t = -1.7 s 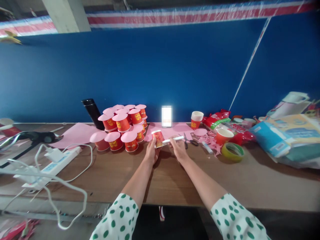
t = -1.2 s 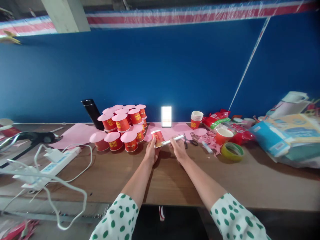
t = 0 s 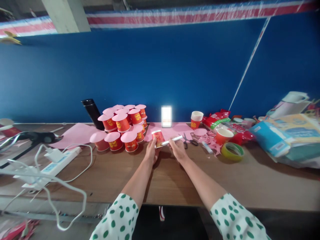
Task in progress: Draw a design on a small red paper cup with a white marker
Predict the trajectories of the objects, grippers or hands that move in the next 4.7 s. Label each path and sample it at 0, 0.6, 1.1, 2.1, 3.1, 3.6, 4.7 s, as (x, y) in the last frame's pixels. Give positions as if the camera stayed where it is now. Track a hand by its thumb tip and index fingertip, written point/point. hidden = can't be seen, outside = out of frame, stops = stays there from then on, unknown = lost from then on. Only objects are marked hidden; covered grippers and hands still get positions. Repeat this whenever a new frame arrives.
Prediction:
right hand: (169, 139)/(169, 143) (170, 138)/(170, 142) (170, 138)/(170, 142) (170, 138)/(170, 142) (170, 139)/(169, 135) stops

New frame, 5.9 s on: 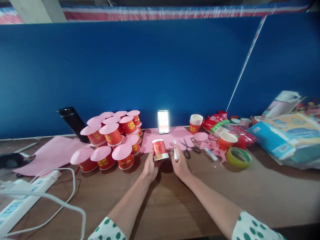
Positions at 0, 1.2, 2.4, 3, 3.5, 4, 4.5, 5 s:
right hand: (172, 151)/(170, 142) (174, 152)/(171, 151) (172, 153)/(169, 151) (172, 153)/(169, 151) (172, 153)/(169, 151) (172, 153)/(169, 151) stops

